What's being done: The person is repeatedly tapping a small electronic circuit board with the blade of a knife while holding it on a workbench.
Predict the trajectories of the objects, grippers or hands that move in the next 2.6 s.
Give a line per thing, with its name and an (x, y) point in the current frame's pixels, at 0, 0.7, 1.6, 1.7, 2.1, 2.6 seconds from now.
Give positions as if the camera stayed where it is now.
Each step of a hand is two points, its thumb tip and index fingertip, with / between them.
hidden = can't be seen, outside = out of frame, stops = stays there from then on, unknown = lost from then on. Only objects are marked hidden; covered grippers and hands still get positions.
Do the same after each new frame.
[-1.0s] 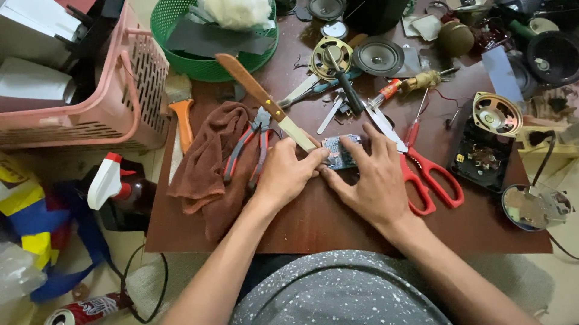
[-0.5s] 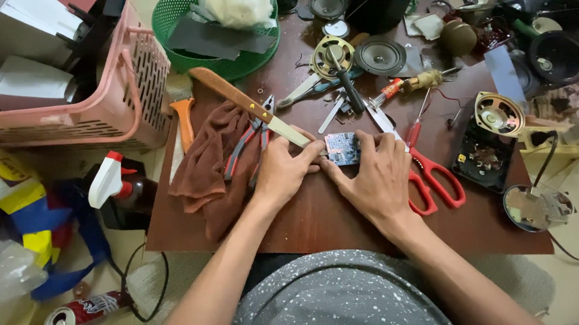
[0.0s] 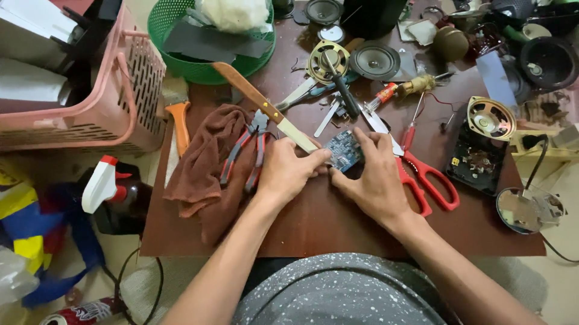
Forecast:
wooden-handled knife: (268, 108) (289, 103) (273, 108) (269, 109) (283, 104) (281, 108)
left hand: (328, 153)/(326, 152) (335, 150)/(331, 158) (328, 151)/(325, 164) (329, 150)/(324, 162) (333, 150)/(323, 158) (337, 151)/(319, 162)

